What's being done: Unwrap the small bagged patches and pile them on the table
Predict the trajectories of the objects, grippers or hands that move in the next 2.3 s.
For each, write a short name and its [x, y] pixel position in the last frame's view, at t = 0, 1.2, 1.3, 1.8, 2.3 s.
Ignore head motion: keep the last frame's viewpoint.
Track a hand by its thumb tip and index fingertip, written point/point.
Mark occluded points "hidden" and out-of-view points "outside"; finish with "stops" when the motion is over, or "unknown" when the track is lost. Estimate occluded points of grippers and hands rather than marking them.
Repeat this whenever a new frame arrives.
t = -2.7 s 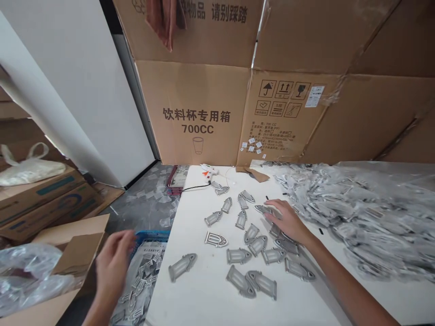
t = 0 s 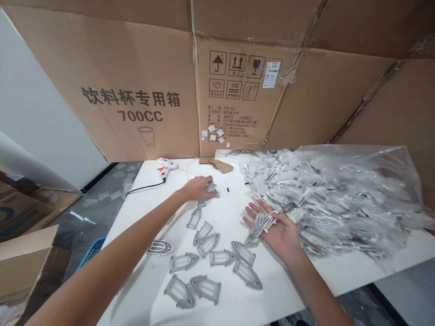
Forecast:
small stack of grey patches: [211, 188] [209, 191] [206, 193] [206, 212] [211, 225]
black and white shield patch: [264, 222] [244, 223] [244, 223] [245, 220] [258, 230]
left hand: [215, 194]/[212, 186] [212, 197]/[207, 186] [210, 200]/[207, 190] [207, 221]/[207, 208] [213, 238]/[214, 221]
right hand: [271, 212]/[259, 202] [260, 245]/[254, 238] [260, 246]/[255, 237] [238, 218]/[246, 219] [251, 230]/[250, 226]

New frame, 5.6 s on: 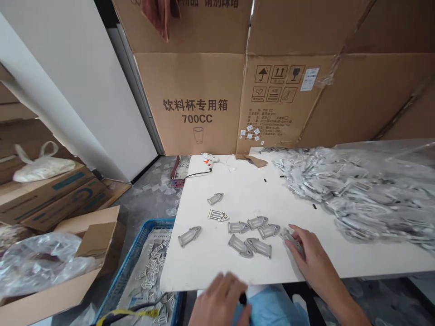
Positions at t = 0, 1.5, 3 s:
grey shield-shaped patch: [292, 241] [258, 242] [214, 317]
left hand: [241, 290]/[248, 278] [234, 218]/[232, 215] unknown
right hand: [287, 241]/[288, 228] [257, 245]/[255, 239] outside/[199, 295]

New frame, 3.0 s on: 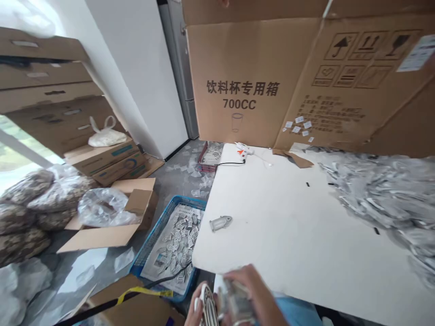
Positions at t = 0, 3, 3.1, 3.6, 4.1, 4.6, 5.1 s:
small clear bag of patches: hidden hidden hidden hidden [431, 239] [419, 243] [316, 195]
right hand: [228, 306]/[224, 277] [322, 252]/[318, 249] [325, 253]/[321, 250] [353, 277]/[341, 269] [426, 239]/outside [407, 242]/[410, 237] [336, 181]/[323, 190]

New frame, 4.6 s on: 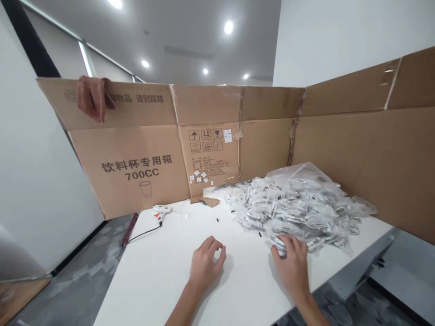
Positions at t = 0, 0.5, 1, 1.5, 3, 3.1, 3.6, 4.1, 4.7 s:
small clear bag of patches: [279, 244] [219, 242] [208, 245] hidden hidden hidden hidden hidden hidden
small clear bag of patches: hidden hidden [228, 221] [210, 240] [208, 237] [206, 242] hidden hidden hidden
small clear bag of patches: hidden hidden hidden hidden hidden hidden [226, 223] [220, 237] [218, 239]
left hand: [221, 249]/[222, 253] [215, 253]/[217, 239] [199, 241]/[204, 238] [204, 240]/[205, 240] [208, 241]/[203, 233] [207, 245]/[205, 236] [201, 237]/[203, 240] [207, 241]/[206, 240] [211, 247]/[210, 233]
right hand: [276, 248]/[277, 242] [226, 222]/[226, 233] [226, 226]/[225, 221] [215, 232]/[212, 238] [227, 234]/[229, 232] [228, 233]/[229, 233] [231, 219]/[231, 221] [228, 226]/[227, 226] [228, 228]/[228, 228]

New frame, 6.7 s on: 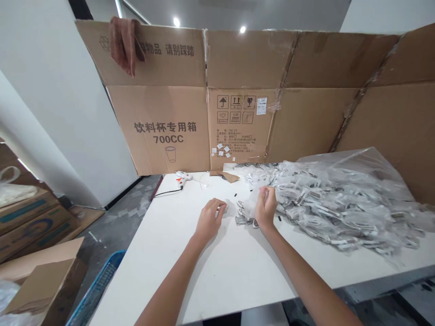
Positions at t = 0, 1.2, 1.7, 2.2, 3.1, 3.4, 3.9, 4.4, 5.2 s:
small clear bag of patches: [229, 210] [235, 198] [301, 256] hidden hidden hidden hidden hidden hidden
small clear bag of patches: hidden hidden hidden hidden [231, 198] [222, 201] [217, 200] hidden hidden
small clear bag of patches: hidden hidden hidden hidden hidden hidden [286, 190] [237, 202] [233, 210]
left hand: [224, 207]/[226, 209] [225, 208]/[227, 207] [224, 206]/[224, 204] [222, 202]/[222, 206] [230, 205]/[228, 202] [222, 202]/[218, 201] [209, 200]/[215, 201] [224, 206]/[231, 199] [229, 207]/[228, 210]
right hand: [264, 190]/[261, 191] [245, 201]/[250, 189] [300, 226]/[292, 237] unknown

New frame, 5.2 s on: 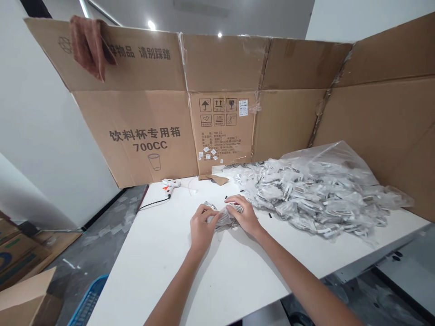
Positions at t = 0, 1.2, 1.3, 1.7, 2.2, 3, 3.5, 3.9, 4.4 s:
small clear bag of patches: [225, 215] [228, 205] [224, 210] [295, 245] hidden hidden hidden hidden hidden
small clear bag of patches: hidden hidden hidden hidden [298, 219] [228, 220] [239, 241] [238, 235] [225, 208]
left hand: [220, 213]/[220, 215] [215, 213]/[218, 205] [221, 216]/[221, 203] [216, 210]/[216, 207] [220, 212]/[221, 216] [231, 221]/[228, 211] [235, 228]/[235, 229] [239, 229]/[230, 234] [221, 207]/[222, 213]
right hand: [227, 206]/[224, 205] [237, 198]/[236, 195] [227, 208]/[226, 196] [287, 239]/[282, 235] [295, 224]/[294, 218] [234, 211]/[238, 213] [235, 214]/[238, 216] [241, 208]/[244, 210] [234, 212]/[232, 211]

